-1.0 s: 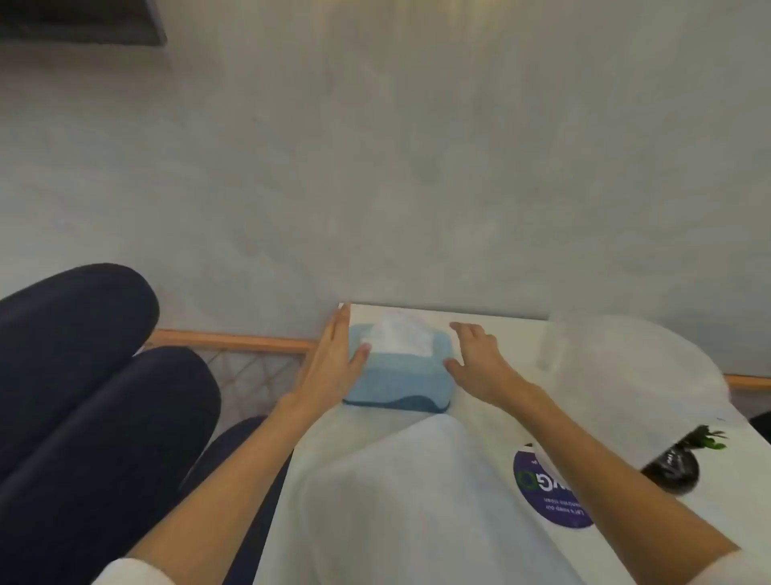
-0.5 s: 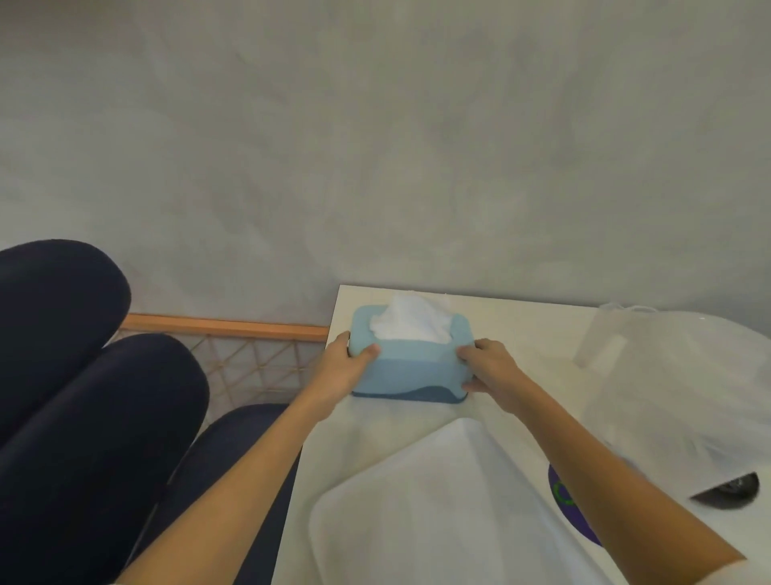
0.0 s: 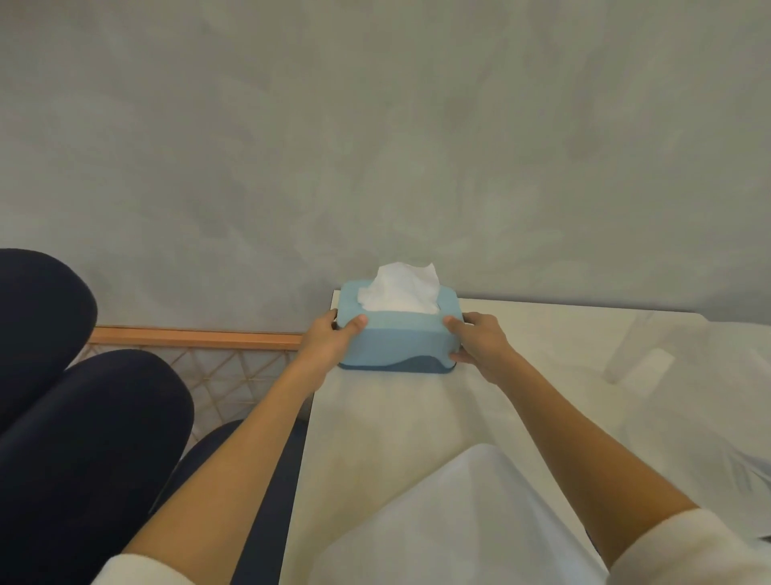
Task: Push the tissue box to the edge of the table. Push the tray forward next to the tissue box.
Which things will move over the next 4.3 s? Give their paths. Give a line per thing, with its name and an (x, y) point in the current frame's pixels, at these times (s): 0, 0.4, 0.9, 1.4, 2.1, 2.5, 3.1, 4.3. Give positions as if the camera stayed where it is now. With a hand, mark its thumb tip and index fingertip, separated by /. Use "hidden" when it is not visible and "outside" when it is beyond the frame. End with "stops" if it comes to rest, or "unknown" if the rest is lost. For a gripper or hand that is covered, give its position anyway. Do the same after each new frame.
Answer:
translucent white plastic tray: (464, 543) (464, 543) (464, 543) (464, 543) (446, 550) (444, 554) (404, 470) (384, 457)
left hand: (364, 312)/(356, 312) (365, 297)/(357, 300) (368, 310)/(345, 283) (424, 475)/(391, 428) outside outside (325, 535)/(339, 519) (318, 502)/(309, 479)
right hand: (444, 316)/(456, 321) (443, 299)/(449, 307) (481, 317)/(488, 298) (557, 499)/(538, 460) outside outside (577, 526)/(578, 520) (554, 509)/(547, 485)

